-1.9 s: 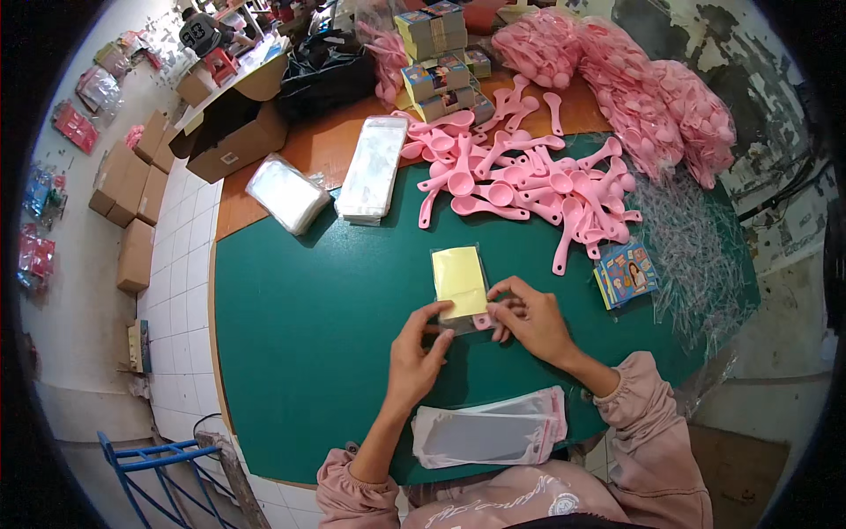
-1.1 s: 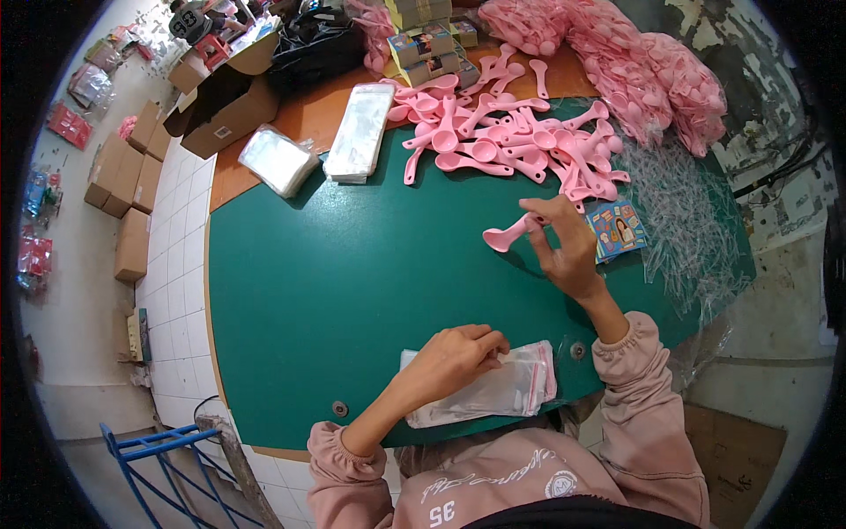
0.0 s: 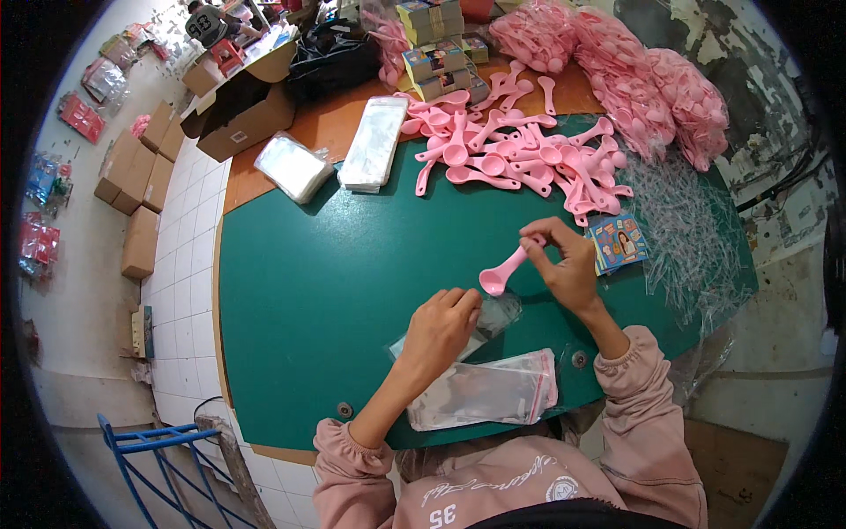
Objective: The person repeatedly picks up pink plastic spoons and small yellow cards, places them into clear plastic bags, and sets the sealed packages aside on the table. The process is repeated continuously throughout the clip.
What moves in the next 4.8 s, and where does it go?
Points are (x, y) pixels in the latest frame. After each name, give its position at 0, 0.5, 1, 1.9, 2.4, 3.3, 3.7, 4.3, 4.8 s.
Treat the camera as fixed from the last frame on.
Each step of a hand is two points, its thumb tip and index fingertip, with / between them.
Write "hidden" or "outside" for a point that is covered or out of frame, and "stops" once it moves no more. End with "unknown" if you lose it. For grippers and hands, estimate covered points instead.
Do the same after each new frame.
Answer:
pink plastic spoon: (510, 266) (523, 242) (499, 268) (443, 313) (436, 315) (449, 332) (455, 297) (446, 264) (448, 271)
clear plastic bag: (476, 325) (454, 310) (453, 305) (458, 276) (450, 284) (467, 318) (462, 281) (425, 252) (430, 256)
picture card with yellow back: (620, 242) (620, 242) (620, 242) (624, 240) (510, 226) (487, 291) (456, 272) (420, 235) (425, 240)
left hand: (476, 316)/(474, 307) (464, 304)/(458, 284) (472, 290)/(463, 260) (440, 253)/(466, 257) (447, 260)/(466, 267) (469, 289)/(461, 248) (430, 298)/(429, 261) (424, 295)/(409, 263) (424, 290)/(416, 257)
right hand: (528, 241)/(531, 230) (552, 222)/(554, 213) (523, 244)/(527, 229) (638, 233)/(642, 224) (547, 215)/(548, 201) (481, 300)/(485, 278) (490, 279)/(503, 279) (456, 316)/(449, 299) (451, 333)/(450, 320)

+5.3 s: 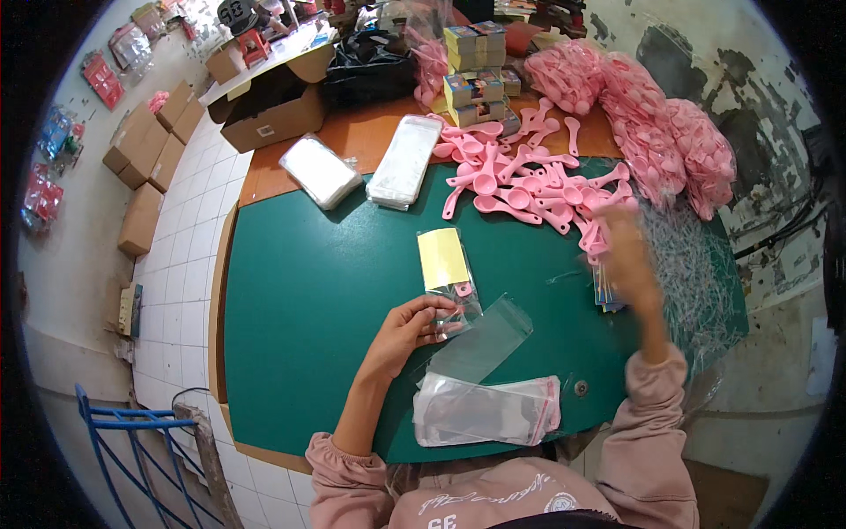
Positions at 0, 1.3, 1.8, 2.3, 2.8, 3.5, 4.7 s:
pink plastic spoon: (463, 287) (455, 307) (236, 266) hidden hidden hidden hidden
clear plastic bag: (447, 275) (437, 279) (223, 266) hidden hidden hidden hidden
picture card with yellow back: (443, 258) (435, 272) (220, 263) hidden hidden hidden hidden
pink plastic spoon: hidden hidden hidden hidden (465, 146) (494, 257) (437, 338)
clear plastic bag: (482, 343) (482, 343) (482, 343) (475, 340) (439, 338) (438, 328) (458, 312)
pile of loose pink spoons: (539, 183) (539, 183) (553, 186) (568, 212) (560, 209) stops
left hand: (433, 309)/(448, 305) (421, 312)/(421, 294) (298, 288)/(284, 270) (473, 330)/(481, 306) (449, 312)/(445, 311) (443, 306)/(442, 297) (450, 290)/(471, 296)
right hand: (591, 259)/(593, 229) (470, 293)/(472, 287) (442, 178)/(453, 149) (472, 178)/(478, 164) (472, 172)/(472, 161) (509, 250)/(510, 225) (529, 308)/(520, 294)

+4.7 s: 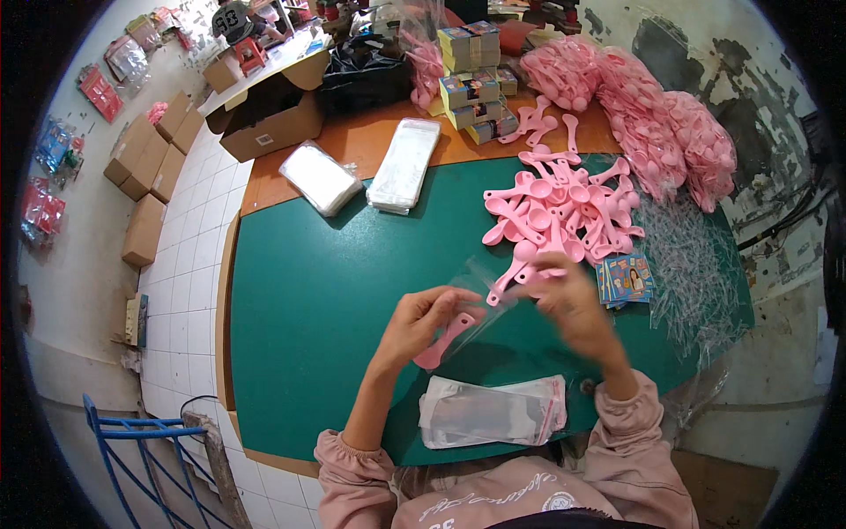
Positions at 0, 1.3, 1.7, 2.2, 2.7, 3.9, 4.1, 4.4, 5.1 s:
pink plastic spoon: (444, 340) (444, 350) (440, 352) (442, 355) (474, 338) (454, 322) stops
clear plastic bag: (465, 313) (471, 331) (465, 333) (469, 338) (479, 326) (432, 303) (430, 303) (434, 297) (432, 305)
picture card with yellow back: (629, 278) (525, 287) (520, 290) (501, 323) (470, 322) (429, 288) stops
left hand: (456, 292)/(477, 297) (468, 299)/(476, 306) (468, 303)/(477, 310) (479, 315)/(482, 310) (453, 349)/(454, 302) (429, 345)/(409, 307) (423, 344)/(411, 309) (430, 342)/(449, 332) (429, 345)/(448, 345)
right hand: (536, 308)/(526, 294) (553, 283)/(554, 277) (552, 285)/(554, 279) (532, 310)/(533, 296) (511, 319)/(510, 309) (454, 372)/(450, 360) (524, 341)/(522, 328) (700, 232)/(698, 217) (633, 276)/(643, 234)

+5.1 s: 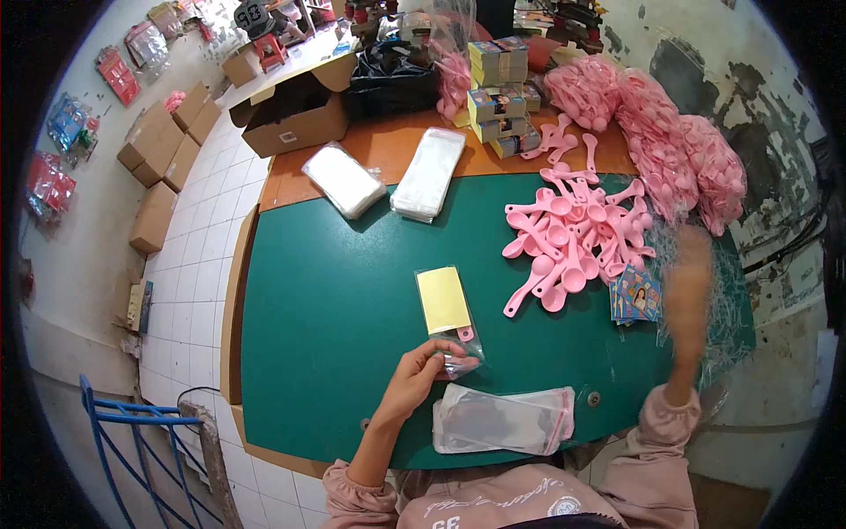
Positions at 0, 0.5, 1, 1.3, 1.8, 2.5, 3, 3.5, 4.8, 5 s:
pink plastic spoon: (465, 333) (467, 334) (470, 338) (462, 342) (276, 291) stops
clear plastic bag: (447, 315) (451, 319) (445, 314) (441, 312) (259, 291) stops
picture card with yellow back: (443, 299) (443, 303) (444, 306) (439, 306) (254, 289) stops
pink plastic spoon: (529, 284) (529, 284) (529, 284) (529, 284) (537, 292) (583, 332) (586, 356) (566, 401) (499, 378) (489, 373)
clear plastic bag: hidden hidden hidden (509, 416) (509, 416) (516, 425) (518, 422) (520, 371) (528, 353) (521, 343)
left hand: (440, 354)/(459, 355) (438, 361)/(437, 344) (440, 353)/(432, 347) (424, 352)/(426, 341) (505, 405)/(510, 380) (518, 403)/(526, 384) (520, 406)/(522, 389) (498, 377)/(495, 363) (520, 342)/(531, 356) (503, 326)/(523, 334)
right hand: (640, 293)/(652, 253) (479, 345)/(480, 335) (478, 331)/(485, 331) (486, 333)/(484, 325) (530, 302)/(525, 285) (605, 302)/(606, 283) (607, 329)/(609, 312) (579, 379)/(581, 366) (578, 373)/(549, 340) (650, 292)/(656, 276)

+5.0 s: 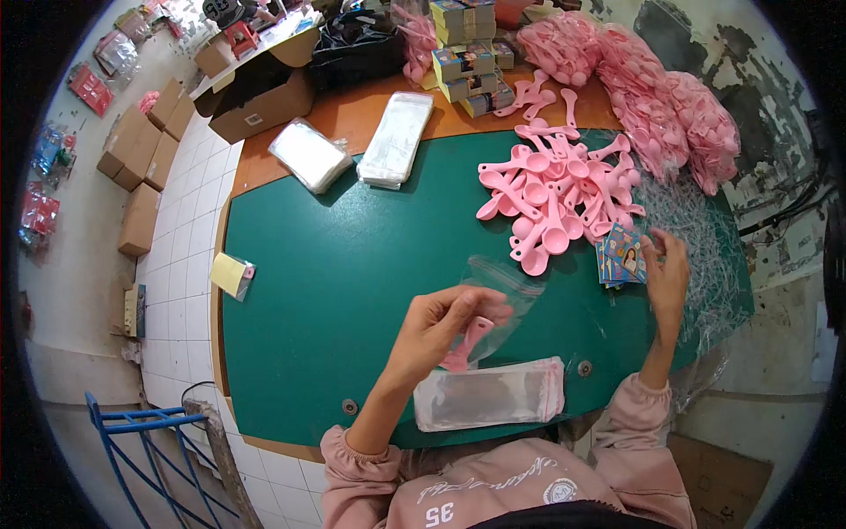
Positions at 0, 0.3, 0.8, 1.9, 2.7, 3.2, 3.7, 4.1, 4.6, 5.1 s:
pink plastic spoon: (467, 344) (461, 341) (472, 340) (477, 319) (474, 313) (483, 308) (474, 312) (483, 307) (489, 312) (496, 310)
clear plastic bag: (492, 311) (486, 306) (498, 310) (477, 306) (454, 290) (461, 291) (457, 302) (463, 294) (469, 295) (470, 282)
picture card with yellow back: (627, 254) (627, 255) (578, 264) (476, 302) (455, 273) (461, 275) (453, 275) (460, 271) (464, 275) (468, 275)
left hand: (477, 292)/(501, 300) (472, 287)/(493, 294) (490, 294)/(507, 300) (466, 325)/(464, 266) (446, 336)/(425, 298) (452, 336)/(438, 302) (441, 332)/(428, 289) (453, 336)/(479, 327) (463, 339)/(462, 321) (467, 336)/(455, 328)
right hand: (639, 253)/(645, 237) (647, 253)/(660, 241) (622, 253)/(623, 241) (512, 295)/(511, 277) (480, 362)/(472, 338) (468, 364)/(470, 351) (559, 358)/(557, 341) (600, 289)/(596, 245) (503, 332)/(504, 322) (502, 315)/(509, 312)

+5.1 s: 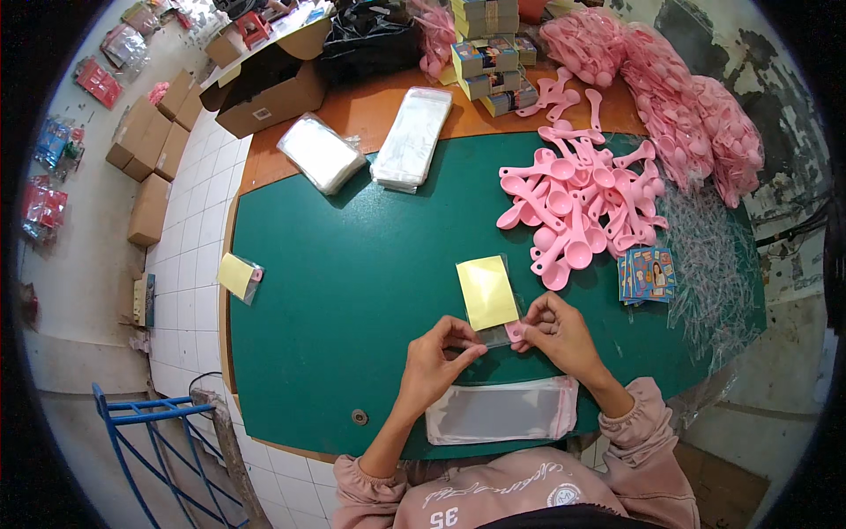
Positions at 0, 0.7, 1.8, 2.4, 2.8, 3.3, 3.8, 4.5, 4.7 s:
pink plastic spoon: (514, 331) (281, 276) (250, 256) stops
clear plastic bag: (489, 302) (261, 271) (234, 252) stops
picture card with yellow back: (486, 292) (256, 267) (227, 249) stops
pink plastic spoon: hidden hidden (559, 317) (507, 341) (469, 372) (467, 364) (475, 371) (502, 354) (509, 325)
clear plastic bag: (501, 411) (501, 411) (506, 349) (509, 345) (502, 347) (499, 331) (506, 352) (516, 339) (519, 318)
picture card with yellow back: (650, 274) (650, 274) (650, 274) (650, 274) (650, 274) (652, 269) (543, 336) (502, 331) (504, 310)
left hand: (481, 348)/(469, 340) (354, 318)/(341, 295) (502, 343)/(491, 309) (499, 342)/(516, 350) (497, 324)/(516, 325) (493, 311)/(511, 314) (505, 329)/(520, 318) (466, 350)/(466, 290) (459, 325)/(438, 274)
right hand: (519, 328)/(526, 325) (575, 220)/(585, 199) (597, 301)/(596, 286) (554, 325)/(559, 302) (617, 316)/(600, 287) (673, 262)/(680, 253) (574, 322)/(573, 303) (541, 331)/(549, 326) (532, 314)/(537, 304)

